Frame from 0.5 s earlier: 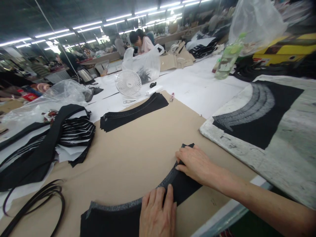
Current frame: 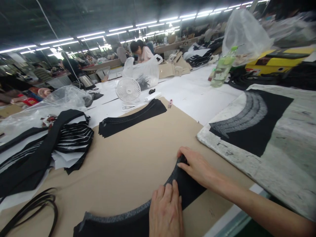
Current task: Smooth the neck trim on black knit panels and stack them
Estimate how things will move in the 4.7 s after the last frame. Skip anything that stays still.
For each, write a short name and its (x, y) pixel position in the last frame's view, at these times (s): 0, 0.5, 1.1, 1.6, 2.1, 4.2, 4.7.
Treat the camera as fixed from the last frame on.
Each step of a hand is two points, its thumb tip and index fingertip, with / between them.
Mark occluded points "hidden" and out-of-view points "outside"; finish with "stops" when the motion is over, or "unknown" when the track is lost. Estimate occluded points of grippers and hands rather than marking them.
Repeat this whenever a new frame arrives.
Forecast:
left hand: (173, 196)/(176, 181) (179, 198)/(179, 181) (179, 198)/(176, 179) (181, 196)/(175, 181) (181, 196)/(176, 180) (183, 200)/(175, 183) (85, 226)/(93, 203)

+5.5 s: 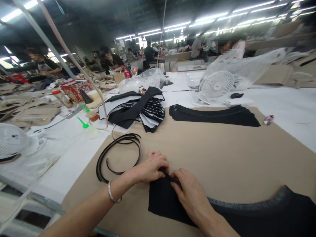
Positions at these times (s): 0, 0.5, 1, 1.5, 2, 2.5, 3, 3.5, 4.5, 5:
black knit panel with grey neck trim: (227, 219) (227, 217) (227, 217) (229, 219) (226, 217) (216, 212) stops
left hand: (164, 176)/(167, 175) (165, 175)/(168, 177) (162, 174)/(168, 178) (157, 172)/(163, 177) (156, 178)/(164, 176) (155, 179)/(162, 175) (155, 179)/(160, 175) (159, 168)/(164, 168) (155, 168)/(161, 172) (157, 171)/(159, 172)
right hand: (175, 183)/(171, 181) (178, 184)/(172, 184) (178, 186)/(171, 183) (179, 187)/(171, 186) (172, 181)/(165, 175) (167, 171)/(166, 175) (168, 171)/(164, 173) (167, 176)/(164, 174) (171, 180)/(163, 172) (171, 181)/(162, 172)

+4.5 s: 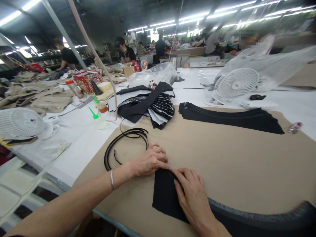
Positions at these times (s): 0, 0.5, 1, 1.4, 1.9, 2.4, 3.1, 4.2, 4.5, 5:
black knit panel with grey neck trim: (230, 223) (230, 222) (228, 222) (228, 223) (228, 223) (229, 226) (230, 227) (235, 230) (235, 231) (233, 228)
left hand: (163, 166)/(169, 171) (165, 169)/(167, 170) (164, 169)/(169, 170) (158, 164)/(168, 167) (158, 166)/(166, 168) (158, 166)/(168, 169) (157, 163)/(164, 165) (165, 173)/(174, 174) (163, 179)/(172, 178) (162, 177)/(172, 174)
right hand: (179, 180)/(171, 171) (179, 182)/(170, 171) (179, 185)/(170, 171) (180, 185)/(170, 171) (180, 186)/(169, 170) (178, 186)/(169, 170) (177, 186)/(168, 171) (181, 184)/(176, 177) (180, 182)/(176, 179) (179, 182)/(174, 179)

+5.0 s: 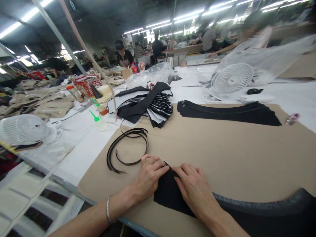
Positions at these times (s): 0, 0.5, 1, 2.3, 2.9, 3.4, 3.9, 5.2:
black knit panel with grey neck trim: (229, 215) (229, 216) (224, 211) (199, 208) (193, 207) (194, 207) (196, 208) (229, 212)
left hand: (162, 172)/(171, 169) (161, 177)/(171, 174) (160, 178)/(169, 174) (160, 178)/(166, 175) (160, 178)/(166, 174) (160, 178)/(167, 174) (161, 178)/(167, 174) (168, 175)/(175, 173)
right hand: (178, 177)/(173, 174) (175, 172)/(172, 173) (175, 171)/(171, 173) (175, 171)/(172, 175) (173, 168)/(175, 174) (176, 168)/(170, 168) (180, 172)/(171, 168) (181, 178)/(176, 177)

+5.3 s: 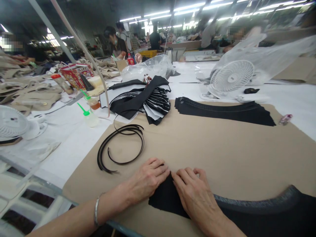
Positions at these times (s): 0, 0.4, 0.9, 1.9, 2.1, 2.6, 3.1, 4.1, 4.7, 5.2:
black knit panel with grey neck trim: (229, 216) (232, 218) (234, 220) (237, 222) (236, 221) (236, 221) (235, 221) (239, 222) stops
left hand: (164, 179)/(172, 173) (157, 177)/(170, 172) (163, 182)/(174, 175) (177, 182)/(188, 186) (177, 181)/(189, 187) (181, 185)/(187, 189) (175, 193)/(189, 188) (174, 198)/(192, 191) (179, 201)/(199, 195) (184, 200)/(204, 199)
right hand: (179, 180)/(173, 178) (178, 181)/(172, 177) (178, 183)/(178, 180) (191, 188)/(191, 190) (194, 190)/(190, 190) (196, 192)/(190, 193) (198, 195)/(190, 194) (206, 202)/(200, 204) (214, 207)/(213, 210) (229, 214)/(229, 218)

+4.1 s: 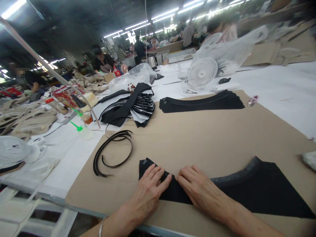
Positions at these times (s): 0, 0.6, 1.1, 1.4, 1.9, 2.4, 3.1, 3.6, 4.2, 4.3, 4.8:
black knit panel with grey neck trim: (207, 193) (208, 194) (208, 194) (211, 195) (212, 197) (213, 197) (215, 197) (214, 198) (214, 197) (214, 197) (216, 199)
left hand: (158, 185)/(172, 177) (162, 187)/(178, 178) (165, 185)/(181, 181) (171, 188)/(189, 182) (183, 192)/(194, 187) (194, 194)/(207, 190) (208, 198)/(224, 188) (220, 201)/(236, 188) (230, 200)/(243, 185) (232, 200)/(244, 187) (235, 196)/(244, 182)
right hand: (184, 183)/(180, 186) (189, 185)/(189, 188) (200, 188)/(200, 191) (207, 190)/(208, 194) (221, 191)/(222, 194) (230, 193)/(231, 195) (244, 194)/(247, 194) (251, 193)/(257, 191) (256, 195)/(260, 190) (257, 195)/(262, 190) (262, 189)/(256, 181)

